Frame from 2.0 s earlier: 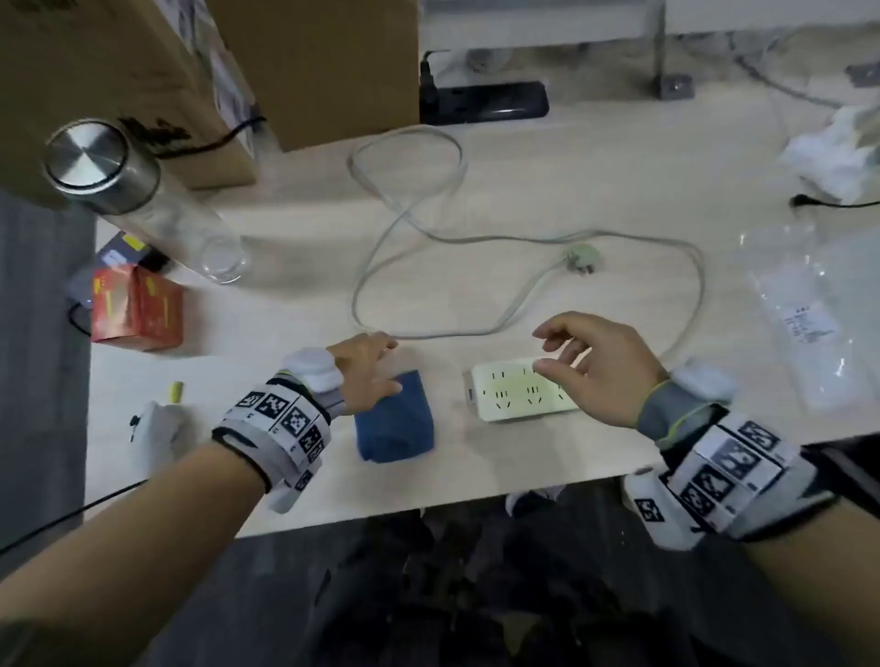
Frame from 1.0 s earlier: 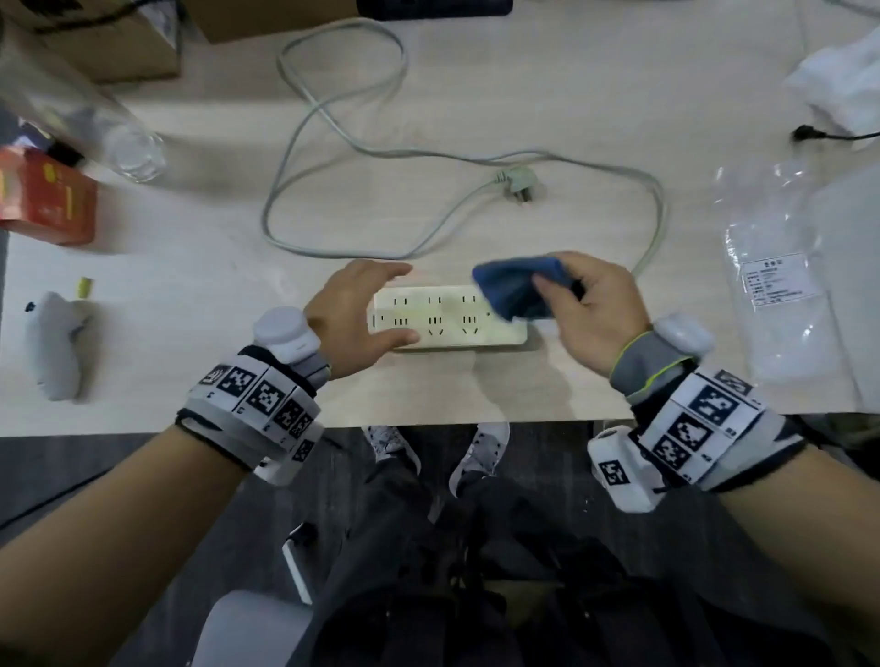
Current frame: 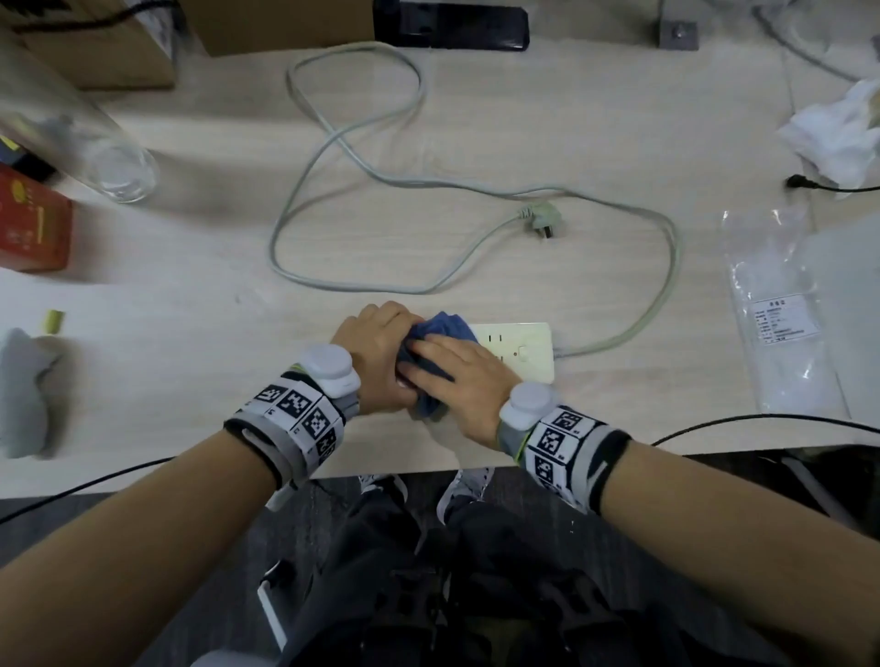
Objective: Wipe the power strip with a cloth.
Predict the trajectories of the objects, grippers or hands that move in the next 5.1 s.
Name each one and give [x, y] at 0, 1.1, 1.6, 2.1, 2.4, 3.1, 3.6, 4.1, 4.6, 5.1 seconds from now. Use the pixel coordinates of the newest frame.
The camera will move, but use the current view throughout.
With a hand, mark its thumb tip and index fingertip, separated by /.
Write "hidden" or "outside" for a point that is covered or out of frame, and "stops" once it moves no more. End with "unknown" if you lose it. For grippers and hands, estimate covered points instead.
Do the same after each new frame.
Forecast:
blue cloth: [437, 352] [482, 346] [519, 342] [473, 343] [499, 339] [541, 295] [478, 319] [406, 334] [464, 335] [496, 340]
white power strip with cord: [481, 353] [476, 357] [477, 355] [474, 353] [476, 353] [479, 343] [450, 344] [454, 334] [447, 344] [451, 349]
left hand: [420, 393]/[422, 334] [428, 398]/[424, 332] [428, 395]/[428, 327] [427, 396]/[423, 326] [427, 391]/[427, 322] [437, 330]/[420, 343] [398, 317]/[363, 314] [400, 386]/[395, 328] [401, 388]/[401, 322] [393, 388]/[400, 320]
right hand: [434, 391]/[406, 368] [489, 396]/[451, 354] [542, 391]/[504, 342] [490, 390]/[453, 352] [505, 391]/[470, 345] [564, 314]/[543, 300] [490, 377]/[479, 334] [402, 406]/[391, 363] [468, 403]/[451, 357] [511, 403]/[495, 347]

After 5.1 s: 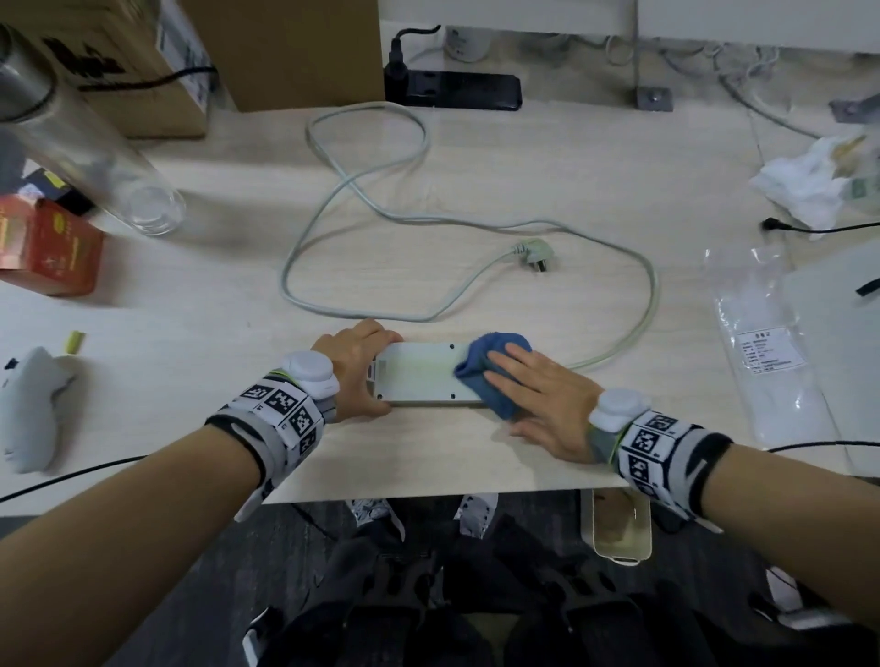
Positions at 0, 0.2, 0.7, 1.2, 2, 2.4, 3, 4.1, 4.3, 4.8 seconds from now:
blue cloth: [492, 367] [445, 366] [492, 365] [463, 365] [514, 364] [525, 348] [421, 352] [502, 342] [470, 351] [497, 350]
white power strip with cord: [448, 373] [445, 371] [451, 372] [446, 371] [451, 373] [457, 376] [453, 353] [453, 363] stops
left hand: [392, 410]/[400, 346] [397, 411]/[400, 350] [392, 411]/[400, 343] [394, 412]/[400, 347] [395, 410]/[402, 344] [414, 408]/[403, 348] [405, 375]/[396, 354] [405, 407]/[396, 337] stops
right hand: [507, 426]/[491, 372] [447, 446]/[431, 384] [502, 440]/[483, 368] [481, 436]/[453, 372] [529, 402]/[515, 370] [549, 349]/[530, 323] [454, 383]/[432, 358] [523, 363]/[513, 341] [491, 388]/[474, 366] [527, 368]/[507, 358]

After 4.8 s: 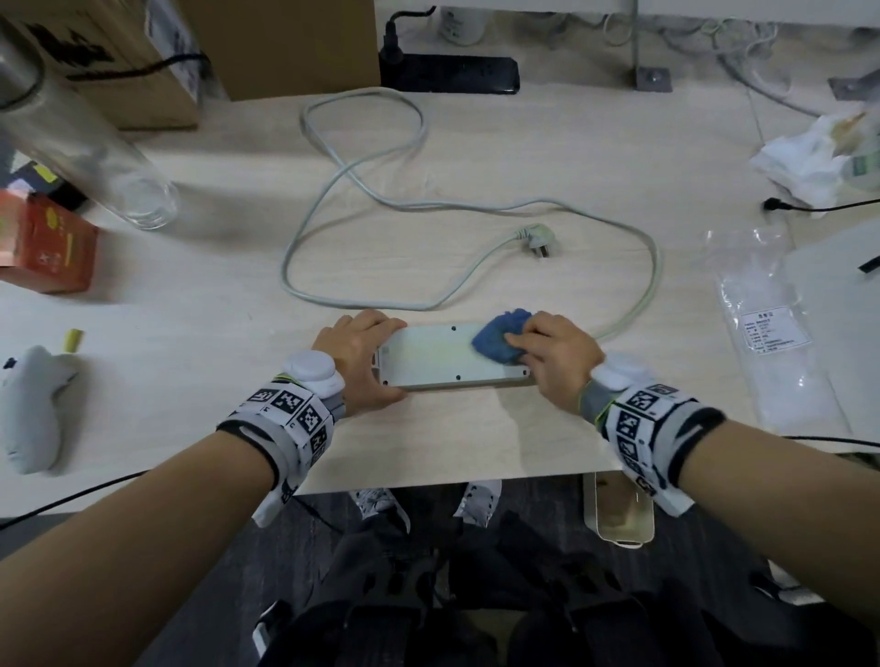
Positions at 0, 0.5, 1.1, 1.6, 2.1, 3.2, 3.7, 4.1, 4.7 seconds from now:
blue cloth: [502, 337] [432, 360] [547, 328] [561, 296] [549, 338] [528, 341] [453, 354] [462, 347] [464, 361]
white power strip with cord: [454, 353] [463, 351] [459, 343] [464, 332] [450, 369] [471, 350] [439, 358] stops
left hand: [408, 395]/[405, 330] [415, 386]/[416, 352] [413, 391]/[406, 315] [408, 339]/[415, 314] [435, 412]/[434, 346] [474, 402]/[458, 303] [401, 399]/[395, 337] stops
right hand: [533, 354]/[512, 344] [453, 387]/[441, 378] [568, 337]/[563, 333] [573, 307]/[566, 304] [562, 347]/[557, 341] [547, 352]/[536, 342] [475, 358]/[467, 357] [482, 363]/[476, 358] [475, 359]/[460, 332]

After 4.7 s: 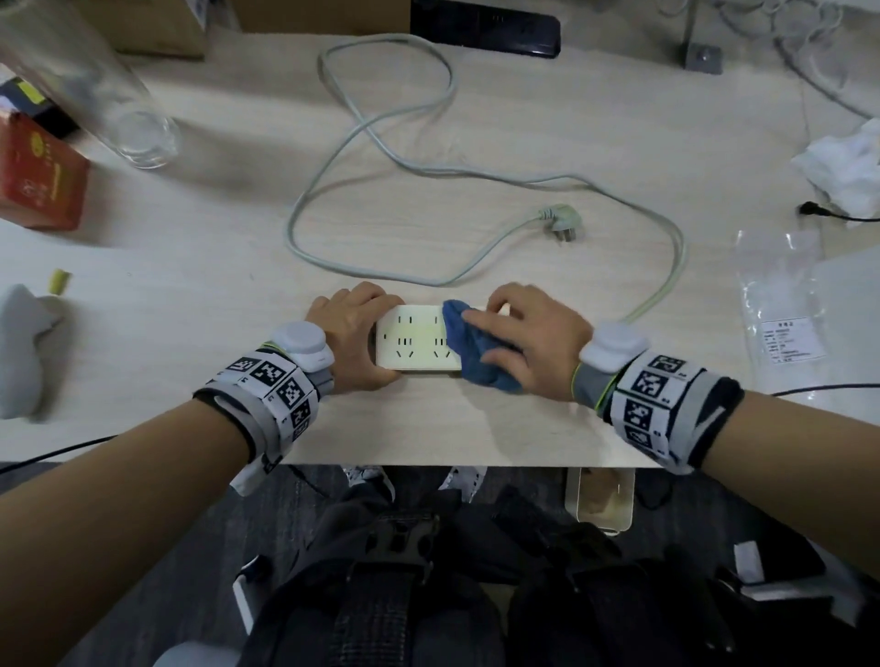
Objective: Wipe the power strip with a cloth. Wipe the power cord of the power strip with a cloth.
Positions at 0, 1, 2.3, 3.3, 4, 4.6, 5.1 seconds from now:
blue cloth: [474, 345] [506, 329] [646, 325] [648, 207] [586, 146] [581, 170] [556, 162]
white power strip with cord: [448, 338] [452, 338] [510, 315] [509, 262] [505, 240] [487, 291] [473, 286]
left hand: [406, 373]/[401, 311] [408, 373]/[403, 310] [529, 355]/[507, 289] [534, 315]/[567, 219] [560, 292]/[541, 145] [571, 225]/[554, 220] [545, 212]/[544, 230]
right hand: [487, 344]/[473, 314] [528, 336]/[515, 336] [669, 318]/[660, 324] [666, 154]/[666, 193] [650, 111]/[578, 122] [618, 125]/[586, 158] [576, 134]/[539, 164]

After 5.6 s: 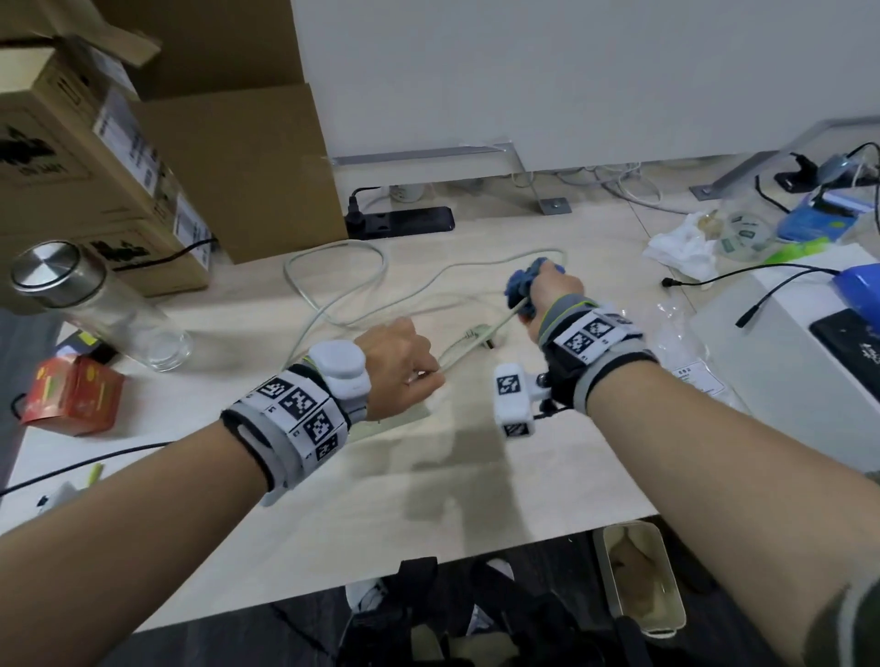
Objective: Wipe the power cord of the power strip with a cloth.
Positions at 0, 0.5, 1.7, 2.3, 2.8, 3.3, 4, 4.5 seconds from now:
blue cloth: [523, 286] [451, 311] [480, 306] [482, 309] [470, 324] [482, 274] [474, 314] [538, 267]
white power strip with cord: [381, 417] [390, 395] [372, 416] [365, 414] [361, 435] [314, 474] [295, 450] [295, 450]
left hand: [445, 371]/[422, 389] [444, 343]/[427, 358] [435, 373]/[401, 391] [420, 352]/[407, 371] [424, 391]/[388, 409] [393, 451]/[362, 454] [460, 370]/[475, 368] [440, 347]/[437, 388]
right hand: [541, 268]/[525, 277] [455, 296]/[433, 316] [488, 277]/[474, 292] [485, 291]/[477, 305] [483, 298]/[467, 313] [486, 260]/[489, 279] [471, 287]/[463, 312] [540, 241]/[536, 254]

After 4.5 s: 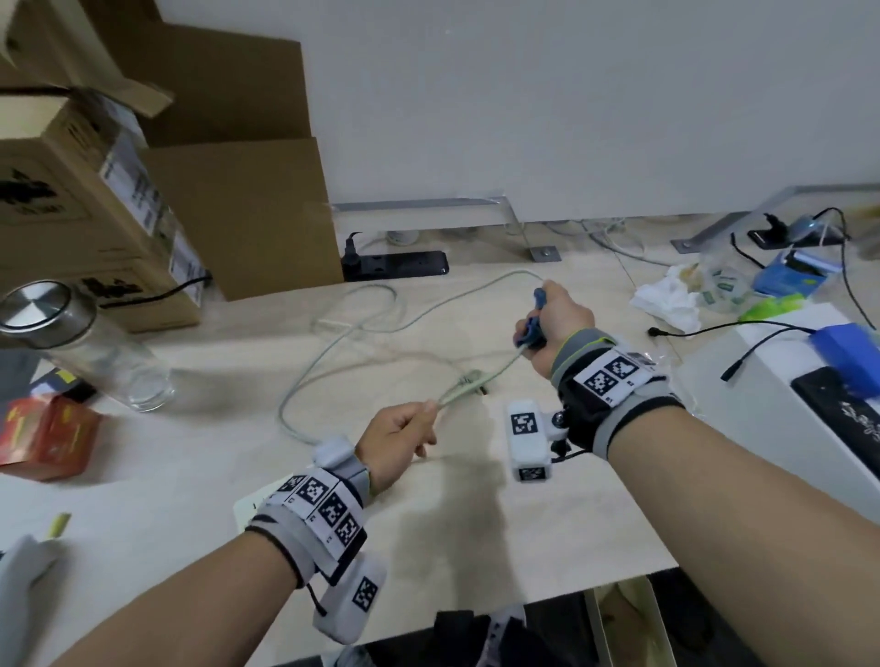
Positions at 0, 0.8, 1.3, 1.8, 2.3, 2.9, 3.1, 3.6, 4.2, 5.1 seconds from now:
blue cloth: [535, 320] [500, 297] [491, 288] [512, 263] [460, 301] [520, 275] [475, 284] [519, 297] [469, 260] [474, 303]
left hand: [438, 398]/[434, 440] [476, 305]/[474, 354] [393, 332]/[345, 375] [319, 350]/[347, 342] [426, 323]/[430, 375] [299, 340]/[293, 348] [402, 333]/[399, 305] [379, 339]/[325, 370] [424, 310]/[425, 304] [439, 327]/[431, 337]
right hand: [537, 295]/[534, 308] [514, 249]/[498, 283] [486, 239]/[490, 260] [507, 226]/[507, 246] [437, 278]/[442, 308] [522, 240]/[518, 262] [481, 243]/[477, 268] [526, 267]/[524, 277] [456, 229]/[464, 247] [475, 269]/[473, 288]

